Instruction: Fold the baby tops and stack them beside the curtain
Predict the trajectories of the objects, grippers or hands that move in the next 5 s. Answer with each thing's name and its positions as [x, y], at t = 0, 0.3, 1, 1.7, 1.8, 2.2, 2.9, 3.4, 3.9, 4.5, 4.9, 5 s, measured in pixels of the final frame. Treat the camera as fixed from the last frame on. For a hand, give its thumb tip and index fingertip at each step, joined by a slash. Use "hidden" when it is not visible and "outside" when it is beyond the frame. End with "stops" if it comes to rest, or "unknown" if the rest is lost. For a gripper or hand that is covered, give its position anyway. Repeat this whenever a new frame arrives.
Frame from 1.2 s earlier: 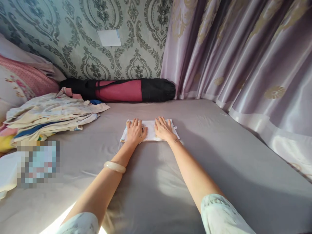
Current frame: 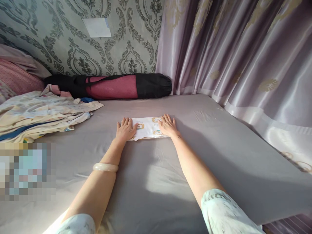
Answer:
left hand: [137, 124]/[132, 119] [136, 123]/[131, 120] [132, 124]/[128, 120] [144, 127]/[141, 121] [144, 127]/[140, 121] [144, 126]/[141, 121] [143, 127]/[141, 122] [143, 127]/[141, 122] [142, 126]/[141, 120] [138, 125]/[138, 121] [136, 124]/[135, 120] [136, 124]/[135, 122]
right hand: [159, 120]/[162, 117] [159, 120]/[161, 117] [160, 120]/[164, 117] [152, 125]/[153, 119] [152, 125]/[153, 119] [150, 124]/[151, 118] [147, 127]/[146, 121] [152, 125]/[151, 120] [147, 124]/[145, 119] [151, 123]/[150, 119] [154, 122]/[154, 118] [154, 122]/[154, 118]

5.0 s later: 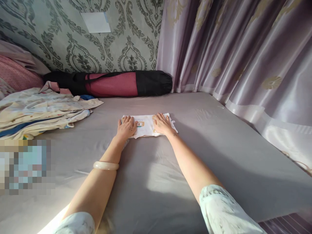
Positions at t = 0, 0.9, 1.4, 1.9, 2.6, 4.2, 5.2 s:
right hand: [155, 120]/[154, 116] [161, 117]/[161, 116] [167, 121]/[163, 115] [167, 121]/[165, 115] [151, 120]/[147, 116] [167, 116]/[166, 113] [165, 123]/[168, 117]

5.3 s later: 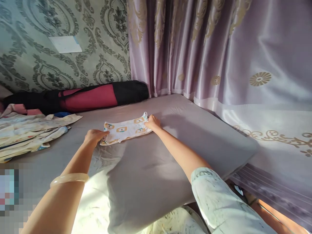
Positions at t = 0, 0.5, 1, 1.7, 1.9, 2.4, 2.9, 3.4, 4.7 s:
white baby top with orange lion print: [126, 131] [139, 125] [179, 122] [192, 120] stops
right hand: [146, 124]/[148, 120] [158, 121]/[159, 121] [198, 113]/[198, 109] [215, 110]/[211, 109] [212, 112]/[209, 112] [211, 115]/[210, 112] [198, 113]/[198, 113] [199, 114]/[198, 113] [176, 122]/[174, 117]

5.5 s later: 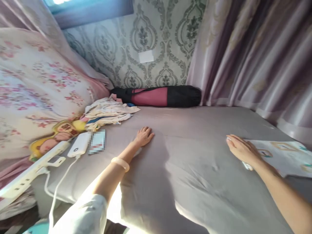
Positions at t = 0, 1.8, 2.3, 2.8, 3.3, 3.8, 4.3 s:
cream long-sleeved baby top with pastel print: [111, 110] hidden [123, 99] [150, 113] [158, 115] [163, 116] [175, 127]
right hand: [229, 141]/[226, 137] [171, 138]/[170, 140] [171, 138]/[170, 140] [174, 136]/[172, 136] [169, 129]/[167, 119] [181, 117]/[179, 117] [193, 116]/[194, 115]

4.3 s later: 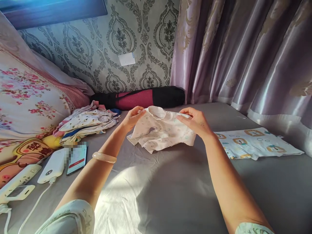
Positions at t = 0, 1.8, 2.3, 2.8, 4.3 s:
cream long-sleeved baby top with pastel print: [161, 130] [152, 101] [155, 101] [155, 112] [160, 155]
left hand: [147, 111]/[145, 112] [110, 78]/[111, 78] [127, 81]/[126, 83] unknown
right hand: [177, 117]/[178, 115] [186, 81]/[183, 83] [184, 79]/[183, 82] [181, 86]/[181, 90] [176, 125]/[176, 125]

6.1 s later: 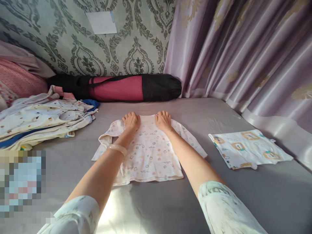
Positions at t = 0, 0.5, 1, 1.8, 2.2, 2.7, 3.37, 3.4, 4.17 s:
left hand: [138, 116]/[136, 117] [147, 118]/[144, 115] [170, 126]/[171, 123] [174, 129]/[172, 121] [174, 129]/[171, 121] [169, 127]/[170, 121] [171, 129]/[170, 122] [170, 130]/[169, 123] [111, 142]/[116, 138]
right hand: [156, 116]/[157, 116] [186, 124]/[186, 128] [192, 147]/[197, 144] [208, 129]/[208, 124] [211, 131]/[207, 127] [171, 129]/[172, 123] [186, 132]/[187, 125] [185, 131]/[186, 125] [151, 124]/[154, 117]

